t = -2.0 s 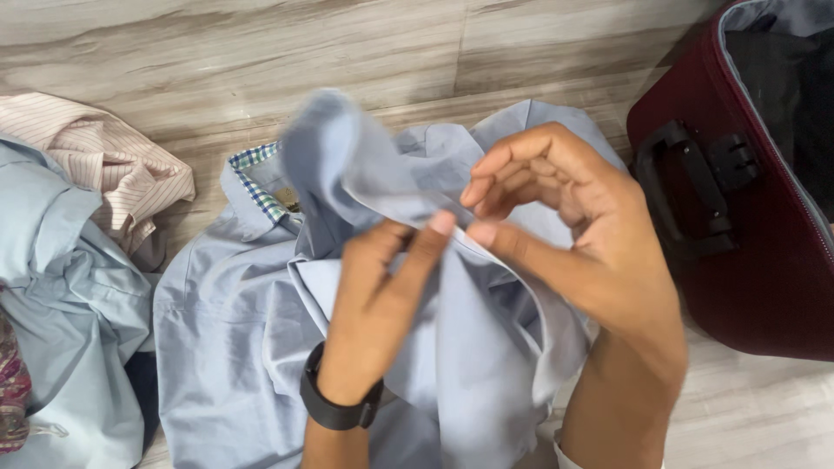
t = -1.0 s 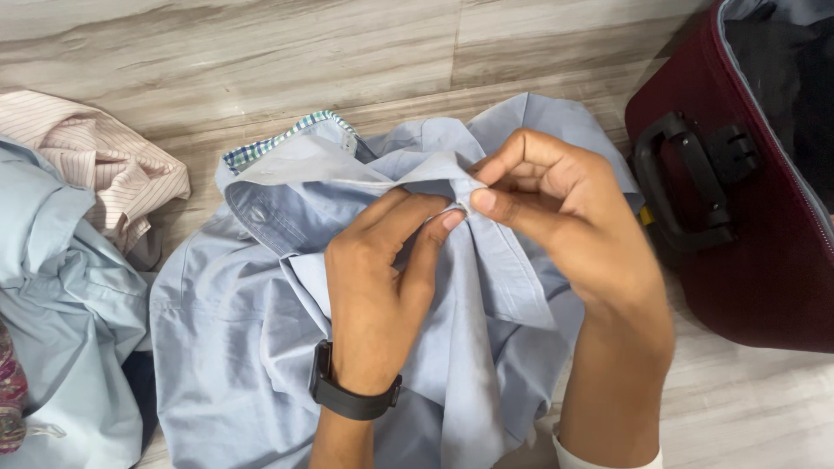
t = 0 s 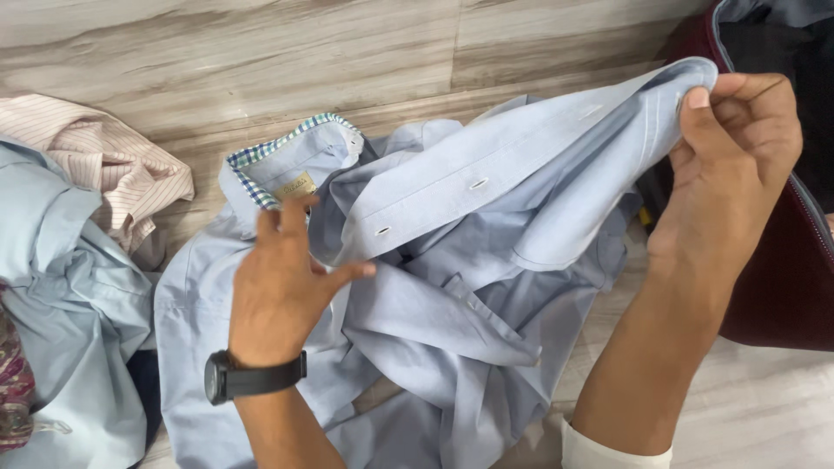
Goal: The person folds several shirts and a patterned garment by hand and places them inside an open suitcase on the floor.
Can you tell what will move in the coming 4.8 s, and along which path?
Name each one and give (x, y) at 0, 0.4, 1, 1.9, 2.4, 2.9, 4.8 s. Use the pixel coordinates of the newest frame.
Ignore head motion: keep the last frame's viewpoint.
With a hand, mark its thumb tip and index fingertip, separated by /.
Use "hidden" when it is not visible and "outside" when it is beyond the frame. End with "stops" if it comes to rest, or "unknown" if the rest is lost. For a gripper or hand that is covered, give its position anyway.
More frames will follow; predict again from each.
pale grey-blue shirt with checked collar: (410, 280) (400, 287) (411, 331) (383, 308) (404, 368) (416, 356) (462, 190)
left hand: (364, 262)/(318, 216) (345, 243)/(343, 236) (442, 298)/(438, 283) (317, 218)/(287, 222) (321, 292)/(312, 282) (157, 226)/(169, 179) (438, 333)/(391, 165)
right hand: (686, 92)/(707, 93) (544, 139)/(601, 83) (430, 260)/(409, 211) (402, 206)/(422, 167) (435, 250)/(446, 260) (575, 48)/(595, 78) unknown

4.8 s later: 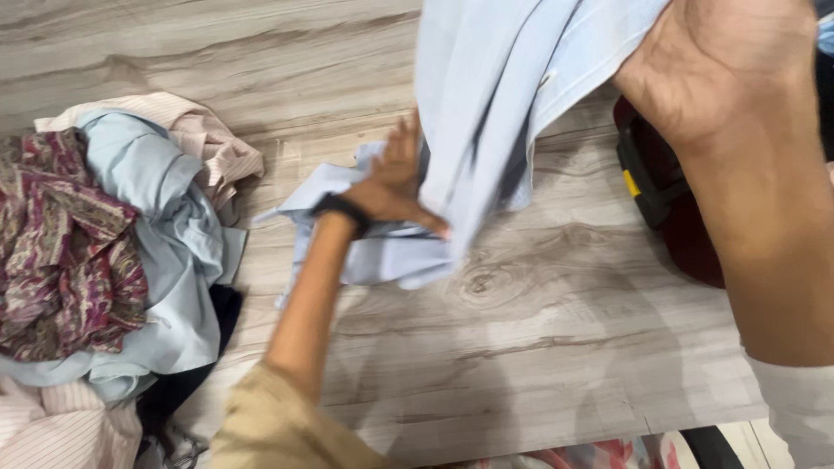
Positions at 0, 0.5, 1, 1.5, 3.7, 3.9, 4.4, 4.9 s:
pale grey-blue shirt with checked collar: (469, 130) (496, 173) (511, 177) (526, 182) (81, 272) (121, 282) (122, 273) (129, 268)
left hand: (448, 238)/(419, 116) (453, 234)/(434, 191) (360, 196)/(305, 60) (480, 245)/(447, 144) (144, 206)/(92, 167) (131, 212)/(106, 173) (133, 205)/(105, 171) (136, 206)/(106, 173)

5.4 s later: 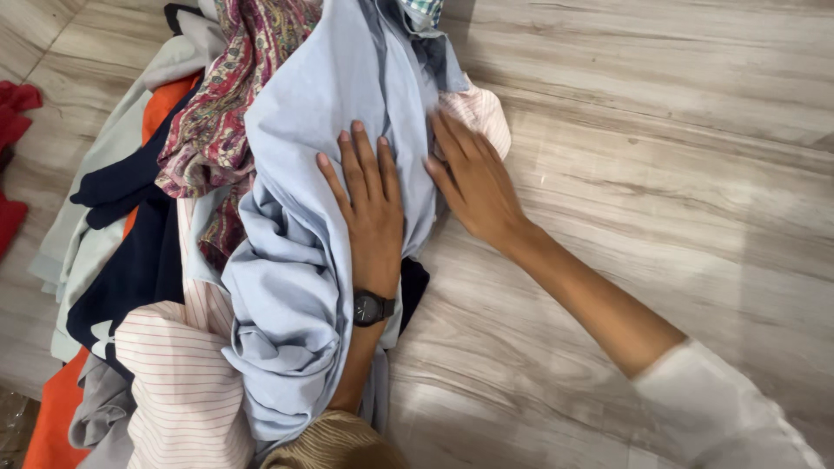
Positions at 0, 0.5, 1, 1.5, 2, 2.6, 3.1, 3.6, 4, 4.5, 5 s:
pale grey-blue shirt with checked collar: (319, 215) (317, 191) stops
left hand: (389, 183)/(377, 136) (376, 184)/(367, 138) (588, 284)/(597, 251) (732, 379)/(763, 346) (739, 381)/(777, 347) (743, 385)/(793, 359) outside outside outside outside outside
right hand: (431, 165)/(439, 114) (550, 260)/(549, 218) (610, 306)/(609, 261) (779, 401)/(783, 348) (794, 394)/(791, 355) outside outside outside unknown

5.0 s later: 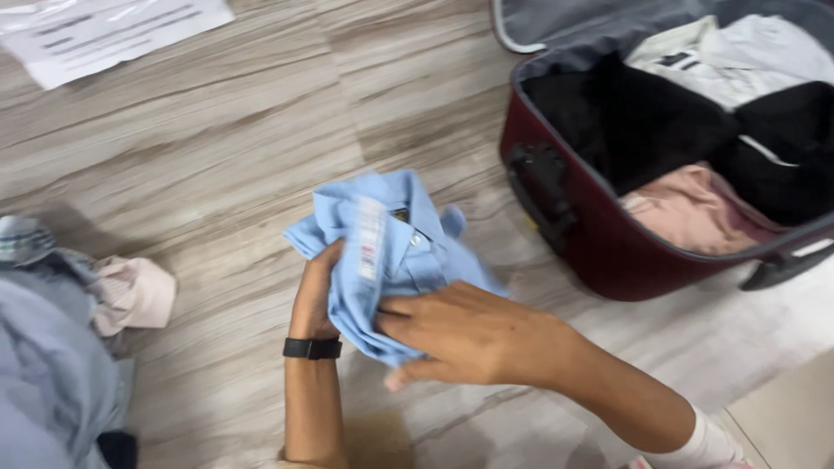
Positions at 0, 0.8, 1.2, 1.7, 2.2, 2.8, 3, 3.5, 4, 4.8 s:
sky-blue shirt with white logo patch: (391, 261) (329, 277) (311, 249) (296, 223) (322, 253) (265, 289) (267, 293) (315, 275) (361, 256) (357, 255)
left hand: (339, 233)/(362, 226) (243, 258)/(291, 260) (209, 243)/(281, 241) (347, 277)/(334, 210) (337, 262)/(338, 223) (106, 339)/(86, 324) (119, 367)/(90, 365) (324, 257)/(281, 236) (380, 258)/(331, 232) (285, 250)/(300, 247)
right hand: (395, 383)/(377, 324) (372, 261)/(363, 198) (371, 195)/(372, 159) (352, 216)/(369, 219) (361, 226)/(370, 202) (289, 304)/(285, 253) (293, 324)/(281, 266) (388, 304)/(344, 241) (410, 280)/(398, 223) (377, 283)/(348, 224)

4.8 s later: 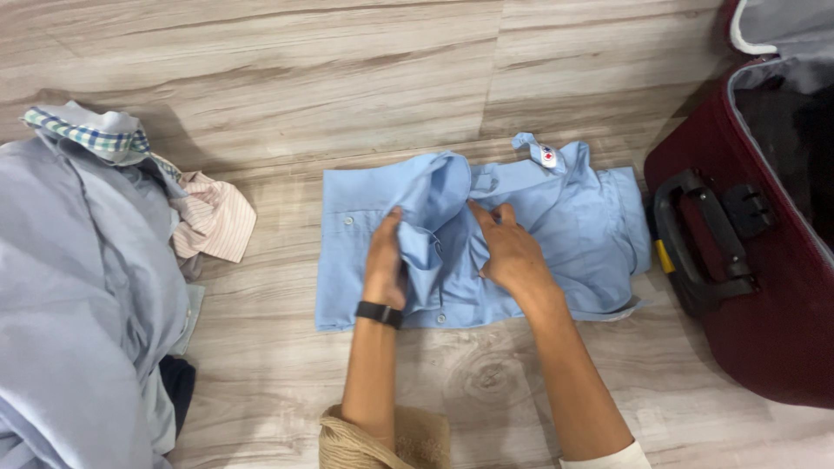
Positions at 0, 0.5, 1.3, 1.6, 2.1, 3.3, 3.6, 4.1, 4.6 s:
sky-blue shirt with white logo patch: (476, 241) (473, 245) (476, 239) (477, 245) (420, 251) (409, 263) (405, 263) (404, 266) (404, 274)
left hand: (396, 214)/(407, 212) (343, 206)/(355, 203) (409, 253)/(405, 216) (377, 233)/(374, 227) (251, 227)/(244, 218) (304, 259)/(292, 230) (312, 255)/(301, 227) (336, 250)/(330, 243) (395, 250)/(386, 238)
right hand: (486, 276)/(471, 202) (440, 263)/(437, 227) (430, 246)/(435, 223) (445, 265)/(447, 226) (370, 295)/(361, 231) (375, 329)/(351, 270) (377, 329)/(351, 270) (456, 258)/(448, 220) (412, 279)/(401, 235)

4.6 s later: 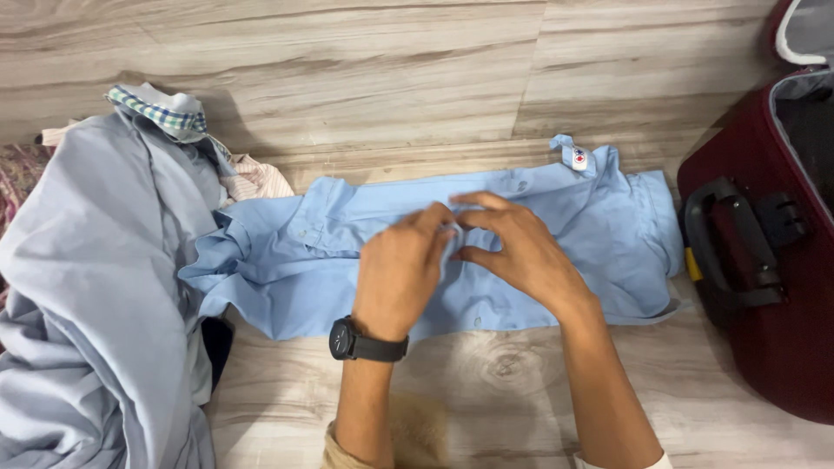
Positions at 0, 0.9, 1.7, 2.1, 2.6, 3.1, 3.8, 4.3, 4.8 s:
sky-blue shirt with white logo patch: (450, 250) (471, 285) (469, 273) (466, 283) (457, 285) (455, 289) (467, 272) stops
left hand: (442, 227)/(435, 216) (388, 444)/(372, 433) (392, 294)/(399, 280) (422, 359)/(422, 336) (395, 251)/(388, 245) (371, 153)/(365, 163) (401, 155)/(397, 159) (449, 225)/(429, 170) (480, 309)/(484, 273)
right hand: (456, 257)/(448, 215) (585, 414)/(540, 364) (539, 352)/(521, 295) (528, 352)/(508, 297) (482, 331)/(475, 283) (498, 328)/(499, 300) (503, 334)/(505, 301) (507, 331)/(502, 287) (510, 330)/(506, 286)

